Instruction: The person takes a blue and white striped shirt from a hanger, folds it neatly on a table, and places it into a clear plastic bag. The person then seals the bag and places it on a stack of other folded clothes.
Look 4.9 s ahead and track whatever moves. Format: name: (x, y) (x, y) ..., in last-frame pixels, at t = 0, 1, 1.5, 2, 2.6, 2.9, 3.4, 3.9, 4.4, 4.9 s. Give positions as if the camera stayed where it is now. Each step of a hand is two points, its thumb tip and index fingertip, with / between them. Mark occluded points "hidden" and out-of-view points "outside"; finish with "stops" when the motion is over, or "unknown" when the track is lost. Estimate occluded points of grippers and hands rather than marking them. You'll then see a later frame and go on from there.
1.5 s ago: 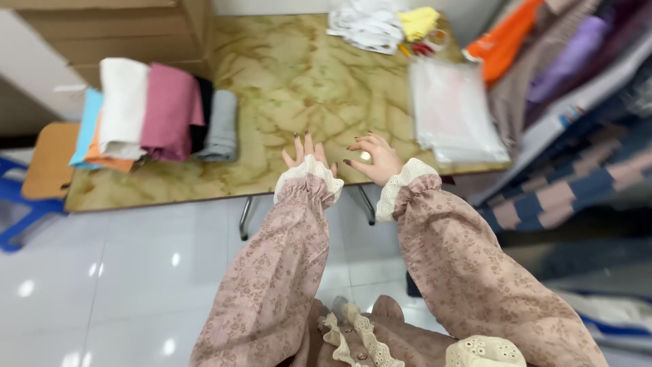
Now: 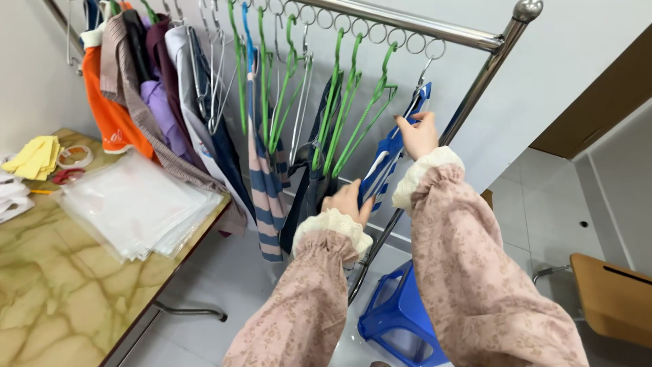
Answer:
blue and white striped shirt: (383, 168) (390, 189) (395, 172) (361, 282) outside outside outside outside outside outside
silver metal hanger: (405, 122) (422, 128) (423, 127) (387, 246) outside outside outside outside (165, 359) (187, 329)
left hand: (371, 201)/(360, 182) (397, 221)/(394, 205) (386, 236)/(388, 226) (318, 363)/(323, 315) (211, 331)/(200, 307) (165, 348)/(157, 305) outside/(116, 355) outside outside outside
right hand: (393, 118)/(414, 119) (418, 114)/(416, 125) (418, 112)/(416, 125) (384, 237)/(379, 249) outside outside outside outside (186, 331)/(206, 344) (219, 295)/(232, 310)

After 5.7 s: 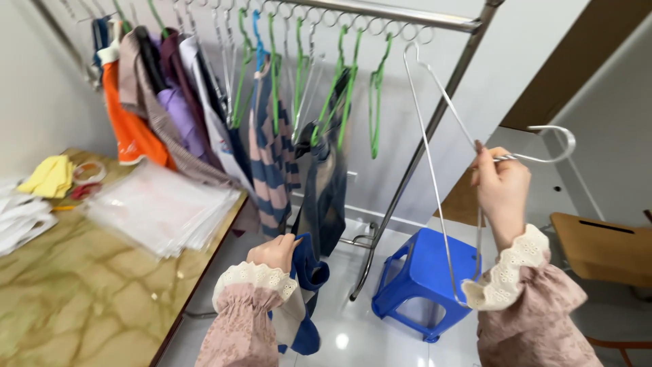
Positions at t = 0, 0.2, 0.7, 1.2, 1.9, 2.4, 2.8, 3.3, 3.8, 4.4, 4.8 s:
blue and white striped shirt: (303, 296) (323, 280) (345, 237) (330, 228) (254, 278) outside outside outside (23, 313) (35, 314) outside
silver metal hanger: (458, 173) (444, 165) (407, 102) (397, 95) (387, 123) hidden hidden hidden hidden hidden hidden
left hand: (299, 242)/(284, 256) (316, 229)/(306, 241) (338, 198)/(326, 209) (326, 190)/(315, 202) (232, 235)/(222, 254) outside outside outside outside outside outside
right hand: (484, 149)/(474, 177) (447, 131)/(444, 154) (404, 71)/(409, 83) (393, 82)/(398, 89) (312, 253)/(288, 212) (221, 314)/(219, 305) (104, 284)/(109, 278) outside outside (58, 239)/(67, 230) outside

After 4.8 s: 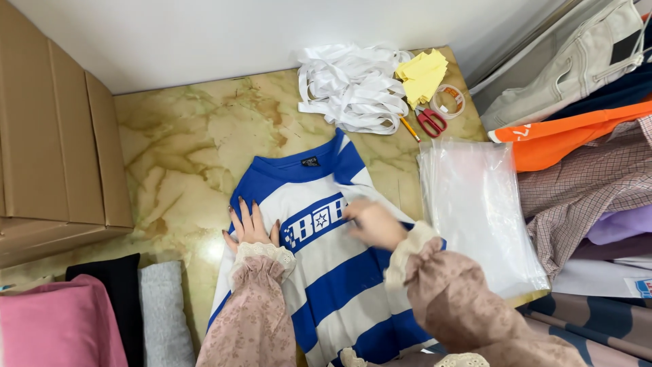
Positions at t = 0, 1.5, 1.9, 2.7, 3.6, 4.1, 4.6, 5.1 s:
blue and white striped shirt: (331, 260) (331, 268) (324, 273) (321, 265) (320, 266) (289, 280) (297, 260) (290, 207)
left hand: (279, 222)/(255, 203) (219, 271)/(224, 278) (220, 258)/(210, 257) (307, 264)/(317, 277) (297, 293)/(290, 297) (208, 327)/(182, 310) (206, 233)/(202, 233) (198, 148)/(165, 129)
right hand: (346, 229)/(341, 218) (397, 194)/(394, 192) (358, 236)/(355, 214) (306, 318)/(311, 317) (357, 176)/(359, 175) (305, 205)/(301, 197) (305, 190)/(312, 189) (298, 77)/(302, 74)

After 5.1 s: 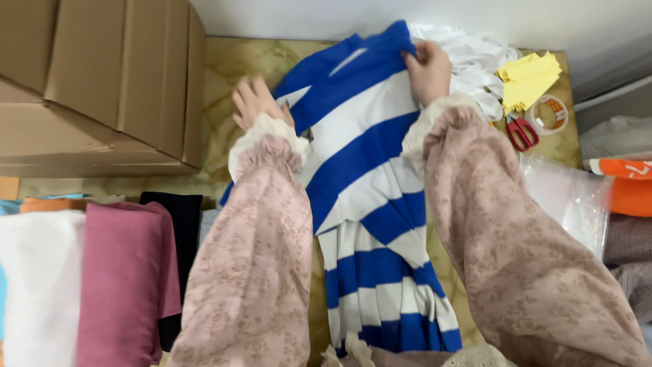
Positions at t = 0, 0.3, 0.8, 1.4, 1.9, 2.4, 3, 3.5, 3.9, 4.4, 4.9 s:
blue and white striped shirt: (362, 189) (360, 195) (365, 208) (373, 220) (393, 243) (411, 305) (397, 306) (361, 256) (353, 217) (344, 223) (341, 213)
left hand: (286, 107)/(261, 80) (321, 177)/(308, 162) (304, 244)/(308, 220) (314, 225)/(316, 223) (359, 345)/(368, 325) (374, 355)/(367, 344) outside (361, 355)/(346, 360) (302, 243)/(298, 251) (273, 220)/(280, 222) (269, 198)/(265, 215)
right hand: (405, 54)/(411, 51) (412, 136)/(419, 115) (428, 301)/(439, 284) (470, 249)/(476, 243) (481, 322)/(484, 318) outside outside (344, 256)/(344, 237) (339, 226)/(340, 223) (319, 207)/(318, 208) (315, 222)/(316, 219)

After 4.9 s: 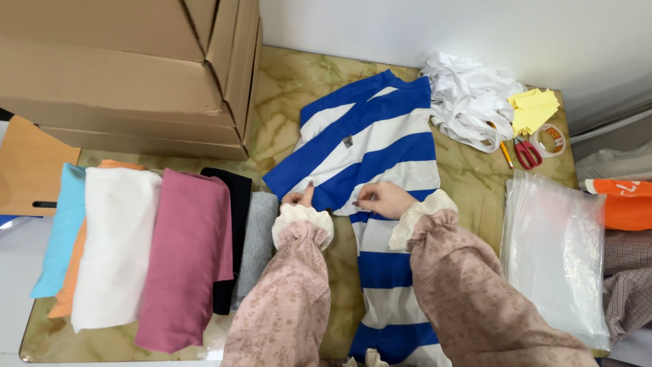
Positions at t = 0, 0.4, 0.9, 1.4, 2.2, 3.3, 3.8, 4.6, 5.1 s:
blue and white striped shirt: (382, 199) (378, 195) (385, 190) (400, 181) (392, 171) (382, 165) (371, 171) (368, 161) (363, 164)
left hand: (313, 184)/(307, 200) (366, 172)/(358, 161) (308, 161)/(289, 158) (373, 153)/(365, 155) (303, 122)/(294, 126) (299, 122)/(288, 136) (286, 164)/(281, 162) (263, 154)/(262, 147) (293, 177)/(270, 168)
right hand: (360, 204)/(359, 203) (330, 170)/(348, 153) (394, 139)/(397, 136) (410, 138)/(412, 135) (405, 129)/(405, 128) (336, 133)/(347, 147) (367, 112)/(359, 97) (370, 72)/(370, 66) (316, 118)/(314, 100)

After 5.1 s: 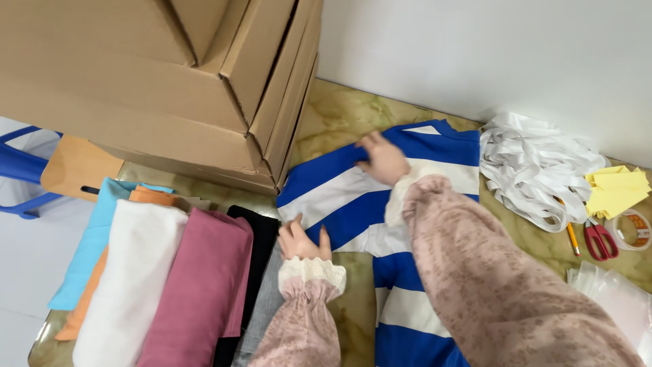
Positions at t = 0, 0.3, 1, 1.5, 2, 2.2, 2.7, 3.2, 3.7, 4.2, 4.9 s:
blue and white striped shirt: (402, 229) (413, 218) (421, 236) (447, 249) (441, 241) (433, 235) (427, 228) (448, 256) (434, 270) (436, 288) (432, 309)
left hand: (322, 230)/(300, 217) (331, 240)/(305, 224) (332, 223)/(303, 191) (469, 235)/(463, 215) (415, 196)/(412, 187) (399, 164)/(384, 149) (397, 151)/(389, 140) (393, 199)/(406, 186) (397, 196)/(399, 168) (392, 199)/(399, 188) (389, 213)/(396, 202)
right hand: (358, 165)/(359, 146) (309, 188)/(301, 165) (353, 190)/(349, 182) (490, 184)/(476, 170) (473, 191)/(481, 174) (472, 165)/(493, 149) (468, 152)/(475, 144) (503, 205)/(501, 190) (465, 192)/(464, 169) (471, 205)/(472, 195) (478, 219)/(481, 208)

